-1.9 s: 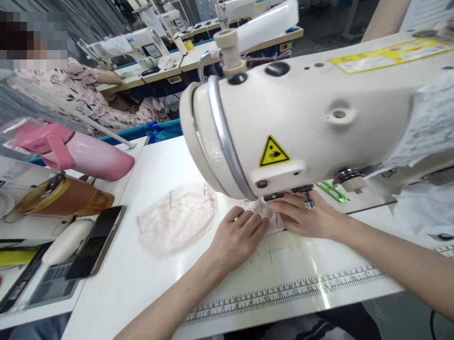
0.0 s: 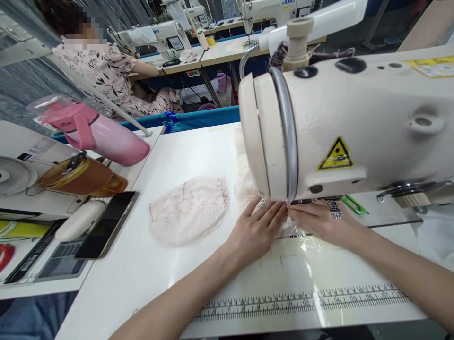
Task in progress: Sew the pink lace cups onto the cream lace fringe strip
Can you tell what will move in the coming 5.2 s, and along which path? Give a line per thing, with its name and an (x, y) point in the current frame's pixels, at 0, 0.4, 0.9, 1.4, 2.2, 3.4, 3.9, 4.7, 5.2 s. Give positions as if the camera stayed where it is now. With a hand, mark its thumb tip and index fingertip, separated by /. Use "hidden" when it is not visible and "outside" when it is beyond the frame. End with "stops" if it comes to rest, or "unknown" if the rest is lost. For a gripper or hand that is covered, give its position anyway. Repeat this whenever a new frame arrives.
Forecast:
pink lace cup: (267, 212) (264, 208) (260, 201) (258, 199) (257, 193) (260, 200) (262, 206) stops
cream lace fringe strip: (243, 168) (244, 158) (245, 153) (245, 150) (246, 145) (246, 147) (247, 150) (245, 148) hidden
left hand: (276, 224)/(287, 209) (266, 223)/(282, 210) (266, 221)/(278, 208) (274, 227)/(279, 207) (276, 225)/(278, 205) (273, 229)/(269, 233) (273, 231)/(264, 242) (275, 236)/(283, 216) (273, 233)/(286, 210)
right hand: (300, 213)/(292, 214) (299, 216)/(285, 216) (295, 217)/(283, 216) (299, 216)/(288, 213) (304, 210)/(286, 204) (296, 220)/(289, 224) (292, 235)/(287, 242) (287, 239)/(282, 241) (285, 238)/(282, 240)

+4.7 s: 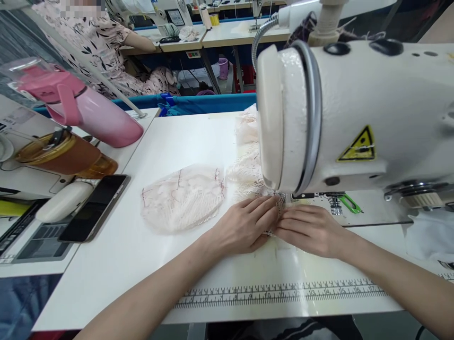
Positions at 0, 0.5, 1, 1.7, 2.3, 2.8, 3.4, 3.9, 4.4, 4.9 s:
pink lace cup: (258, 195) (260, 199) (260, 204) (262, 204) (258, 196) (255, 191) (256, 188) (251, 182) (254, 180) (252, 178)
cream lace fringe strip: (248, 138) hidden hidden hidden (237, 167) (242, 141) (241, 142) (244, 136) (248, 133) (248, 131)
left hand: (272, 229)/(281, 210) (270, 226)/(284, 204) (274, 225)/(284, 203) (273, 223)/(285, 202) (277, 226)/(285, 220) (272, 216)/(276, 212) (272, 214)/(280, 204) (273, 218)/(281, 202) (275, 216)/(280, 200) (275, 213)/(281, 199)
right hand: (283, 232)/(278, 234) (281, 231)/(278, 233) (287, 225)/(282, 230) (306, 210)/(296, 219) (300, 210)/(296, 215) unknown

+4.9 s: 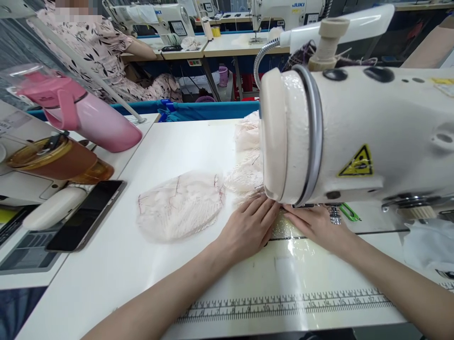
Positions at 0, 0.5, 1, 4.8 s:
pink lace cup: (179, 206) (179, 206) (179, 206) (267, 237)
left hand: (274, 221)/(280, 207) (274, 219)/(279, 209) (272, 220)/(278, 205) (284, 234)/(289, 211)

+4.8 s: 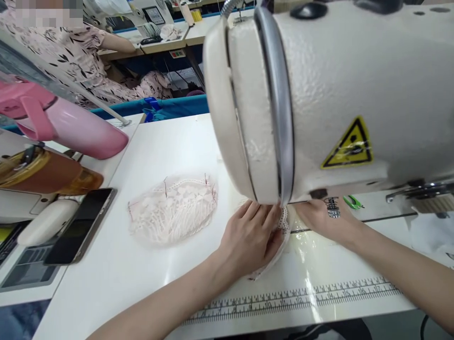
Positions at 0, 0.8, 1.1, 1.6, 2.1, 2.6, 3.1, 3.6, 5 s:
pink lace cup: (264, 234) (264, 235) (268, 221) (268, 220) (270, 224) (266, 223) (268, 221) (265, 218) (261, 211)
left hand: (281, 230)/(285, 205) (283, 230)/(287, 203) (292, 255)/(283, 233) (264, 257)/(265, 250) (269, 230)/(271, 240) (270, 239)/(279, 231) (271, 234)/(285, 225) (270, 235)/(280, 230) (265, 226)/(280, 206)

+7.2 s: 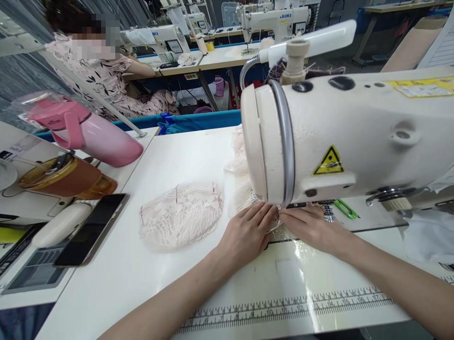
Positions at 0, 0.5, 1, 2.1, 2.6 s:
pink lace cup: (257, 204) (258, 203) (256, 201) (254, 195) (253, 194)
right hand: (293, 218)/(282, 219) (296, 212)/(288, 216) (293, 215)/(280, 208) (294, 218)/(279, 216) (296, 216)/(280, 209)

